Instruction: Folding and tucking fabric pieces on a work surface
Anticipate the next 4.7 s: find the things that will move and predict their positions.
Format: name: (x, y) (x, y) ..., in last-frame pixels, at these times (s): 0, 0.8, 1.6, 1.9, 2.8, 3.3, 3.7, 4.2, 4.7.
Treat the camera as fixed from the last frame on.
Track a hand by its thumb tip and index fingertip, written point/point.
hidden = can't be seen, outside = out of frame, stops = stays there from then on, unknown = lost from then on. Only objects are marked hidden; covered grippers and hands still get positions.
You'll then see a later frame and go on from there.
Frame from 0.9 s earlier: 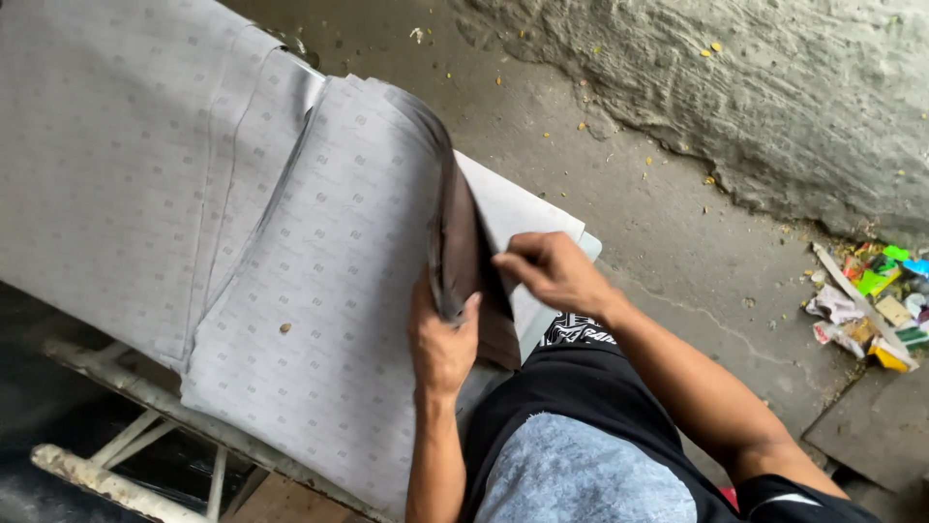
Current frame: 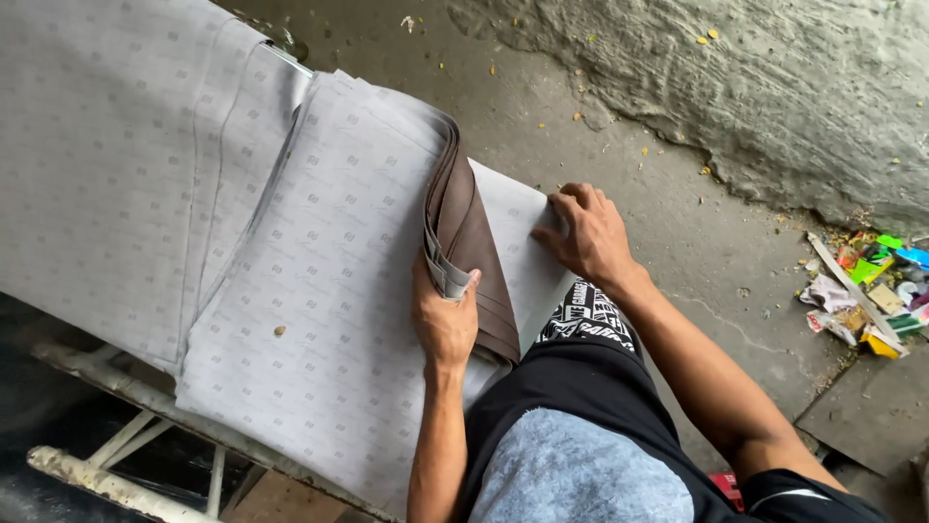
right hand: (538, 235)/(551, 202) (538, 233)/(544, 250) (507, 246)/(501, 234) (546, 239)/(554, 209) (535, 235)/(535, 241) (463, 255)/(479, 259) (540, 238)/(550, 205) (554, 226)/(551, 234) (569, 242)/(561, 212)

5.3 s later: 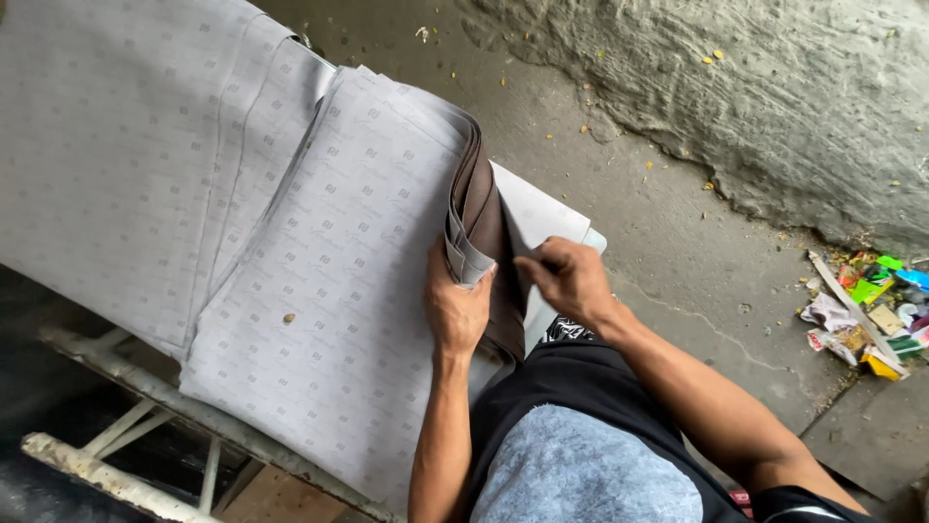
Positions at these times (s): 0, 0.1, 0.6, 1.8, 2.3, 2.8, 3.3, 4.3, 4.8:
left hand: (492, 262)/(448, 233) (483, 266)/(439, 237) (471, 272)/(429, 247) (483, 262)/(442, 241) (498, 273)/(449, 245) (497, 270)/(451, 235) (498, 269)/(451, 235) (496, 272)/(451, 236) (502, 261)/(450, 236)
right hand: (523, 260)/(528, 267) (505, 267)/(515, 277) (486, 273)/(495, 275) (535, 247)/(538, 258) (489, 249)/(497, 264) (556, 227)/(564, 202) (558, 228)/(559, 219) (511, 239)/(507, 248) (509, 238)/(507, 246)

